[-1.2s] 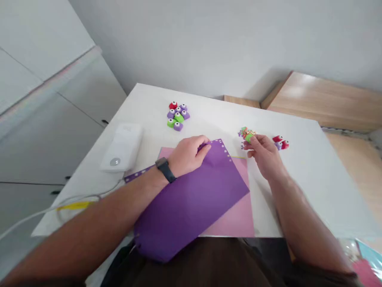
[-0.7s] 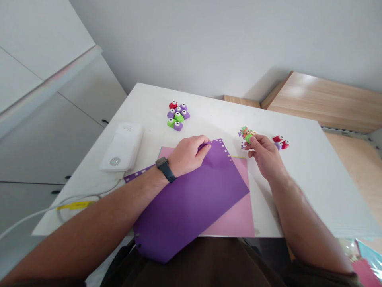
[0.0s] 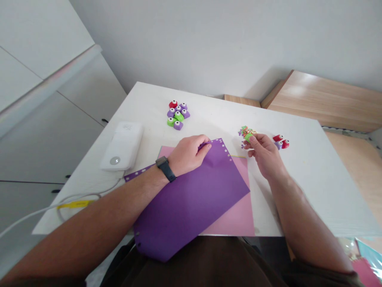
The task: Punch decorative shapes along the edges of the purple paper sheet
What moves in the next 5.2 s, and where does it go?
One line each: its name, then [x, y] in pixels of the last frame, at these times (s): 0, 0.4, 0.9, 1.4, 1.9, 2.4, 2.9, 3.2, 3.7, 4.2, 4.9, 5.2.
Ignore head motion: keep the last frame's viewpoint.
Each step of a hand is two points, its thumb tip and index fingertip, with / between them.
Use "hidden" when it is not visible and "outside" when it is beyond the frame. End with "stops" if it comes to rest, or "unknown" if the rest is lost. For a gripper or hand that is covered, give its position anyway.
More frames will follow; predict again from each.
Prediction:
green craft punch: [248, 137] [248, 137] [248, 138] [245, 142] [237, 151] [237, 153] stops
right hand: [249, 137]/[250, 138] [249, 137]/[249, 139] [250, 136]/[250, 138] [244, 143]/[244, 141] [237, 155]/[233, 149] [235, 157]/[232, 152] stops

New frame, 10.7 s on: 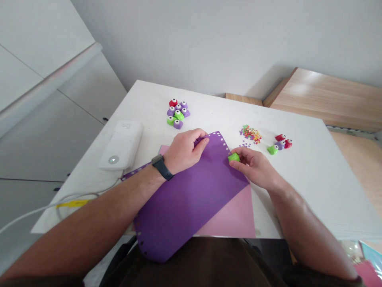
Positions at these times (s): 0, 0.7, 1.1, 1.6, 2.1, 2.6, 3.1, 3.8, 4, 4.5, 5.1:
green craft punch: [233, 158] [233, 158] [234, 157] [234, 158] [243, 146] [249, 141] [251, 142] [253, 141] [256, 145] [254, 150] [266, 150]
right hand: [229, 161]/[229, 158] [230, 161]/[229, 158] [230, 161]/[230, 158] [231, 162]/[231, 157] [243, 146]/[240, 144] [253, 137]/[245, 142] [248, 145]/[248, 138] [249, 143]/[251, 139] [251, 146]/[254, 143] [258, 146]/[255, 147] [259, 146]/[260, 146]

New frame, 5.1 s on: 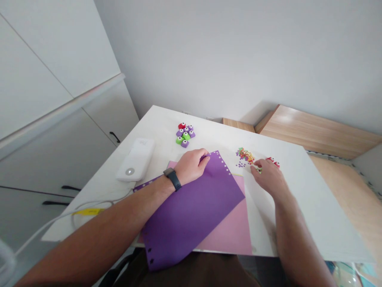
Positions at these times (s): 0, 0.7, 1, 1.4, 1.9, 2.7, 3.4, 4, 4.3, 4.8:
green craft punch: [258, 170] [249, 169] [243, 169] [253, 161] [248, 166] [252, 159] [257, 163] [263, 165] [267, 164] [267, 167]
right hand: [253, 166]/[253, 166] [248, 171]/[248, 166] [242, 172]/[240, 166] [250, 163]/[252, 157] [247, 167]/[249, 163] [251, 161]/[253, 158] [256, 164]/[256, 161] [263, 166]/[263, 163] [262, 162]/[265, 158] [233, 152]/[234, 147]

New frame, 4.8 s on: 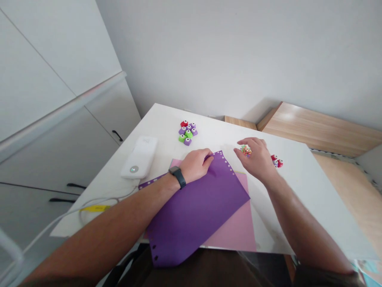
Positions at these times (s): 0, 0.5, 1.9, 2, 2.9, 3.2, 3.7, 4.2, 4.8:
purple craft punch: [187, 141] [187, 141] [242, 152] [245, 158] [242, 169] [241, 170] [241, 171] [240, 171] [238, 174]
right hand: [237, 149]/[238, 145] [190, 141]/[192, 137] [241, 153]/[245, 146] [242, 161]/[243, 153] [240, 174]/[237, 165] [240, 175]/[236, 167] [240, 175]/[236, 168] [240, 175]/[235, 168] [236, 179]/[231, 171]

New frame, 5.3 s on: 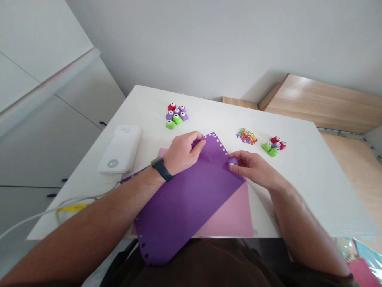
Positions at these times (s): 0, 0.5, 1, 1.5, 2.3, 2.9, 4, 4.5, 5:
purple craft punch: [233, 162] [233, 161] [232, 162] [232, 162] [232, 160] [231, 160] [236, 158] [241, 153] [244, 151]
right hand: [230, 167]/[226, 159] [229, 167]/[227, 160] [230, 167]/[228, 161] [231, 167]/[228, 162] [231, 165]/[228, 160] [230, 165]/[227, 160] [233, 163]/[231, 156] [237, 157]/[237, 150] [240, 154]/[240, 147]

